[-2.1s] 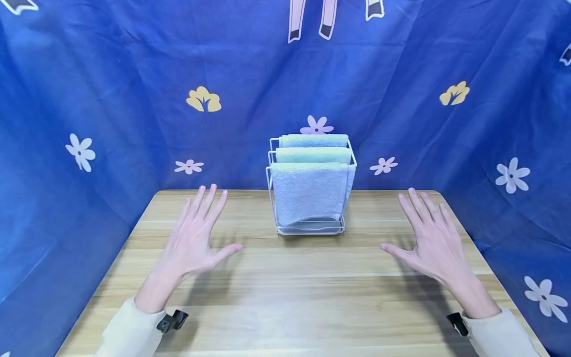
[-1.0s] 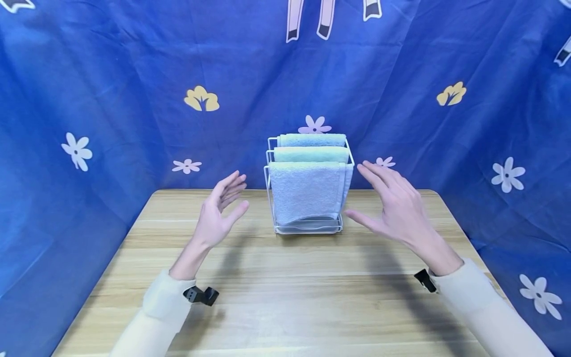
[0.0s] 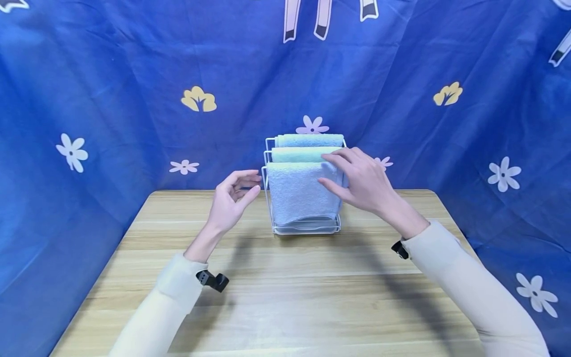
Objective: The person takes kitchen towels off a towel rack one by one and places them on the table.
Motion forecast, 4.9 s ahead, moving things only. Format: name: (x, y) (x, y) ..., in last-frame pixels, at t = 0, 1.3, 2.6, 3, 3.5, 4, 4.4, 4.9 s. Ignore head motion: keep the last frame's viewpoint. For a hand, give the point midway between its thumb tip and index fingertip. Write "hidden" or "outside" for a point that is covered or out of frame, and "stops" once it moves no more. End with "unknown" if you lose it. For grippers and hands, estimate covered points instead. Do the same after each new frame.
light blue towel: (306, 192) (305, 191) (307, 188) (309, 183) (311, 176) (313, 168) (316, 156) (322, 146)
right hand: (306, 169) (288, 168) (294, 163) (295, 161) (301, 151) (304, 141) (311, 130) (324, 117)

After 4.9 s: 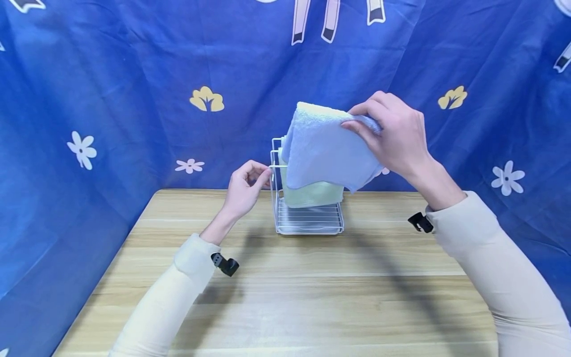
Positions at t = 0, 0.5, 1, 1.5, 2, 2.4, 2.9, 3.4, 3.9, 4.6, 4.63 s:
light blue towel: (331, 147) (341, 146) (348, 162) (353, 189) (347, 223) (339, 246) (327, 275) (319, 299) (314, 317) (312, 294) (312, 293)
right hand: (333, 119) (347, 115) (353, 129) (354, 158) (342, 197) (333, 224) (318, 257) (310, 284) (304, 299) (297, 263) (297, 262)

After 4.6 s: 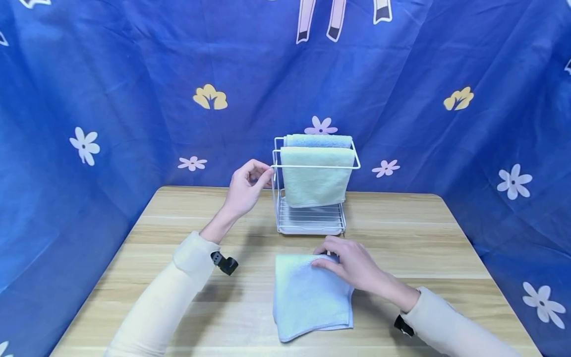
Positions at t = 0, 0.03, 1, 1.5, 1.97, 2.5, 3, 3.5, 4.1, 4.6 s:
light blue towel: (312, 296) (312, 294) (311, 285) stops
right hand: (298, 263) (298, 262) (292, 252) (291, 253) (290, 253) (294, 247) (297, 229) (300, 199) (297, 162) (295, 152)

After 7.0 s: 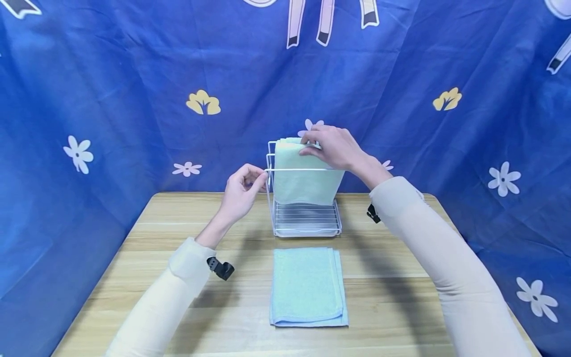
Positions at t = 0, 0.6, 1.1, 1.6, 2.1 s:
light green towel: (310, 173) (310, 165) (312, 157) (316, 145) (320, 131)
right hand: (286, 151) (288, 140) (292, 130) (301, 114) (310, 98)

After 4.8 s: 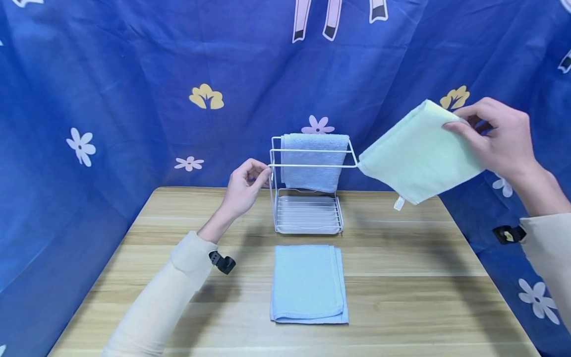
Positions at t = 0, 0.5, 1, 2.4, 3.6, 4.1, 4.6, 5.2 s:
light green towel: (423, 154) (424, 185) (414, 211) (397, 242) (380, 227) (376, 226) stops
right hand: (439, 121) (431, 158) (414, 189) (379, 216) (357, 202) (351, 200) (346, 199) (343, 180)

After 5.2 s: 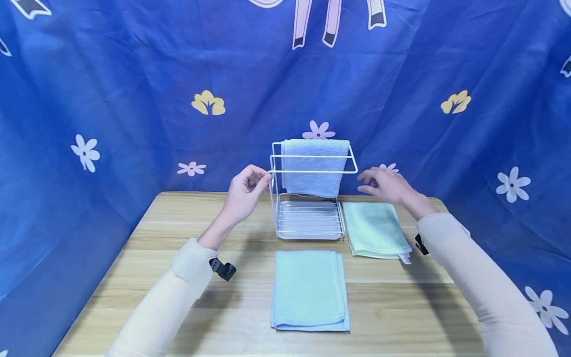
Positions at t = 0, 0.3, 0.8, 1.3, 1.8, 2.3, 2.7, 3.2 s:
right hand: (344, 184) (347, 163) (337, 138) (313, 137) (300, 143) stops

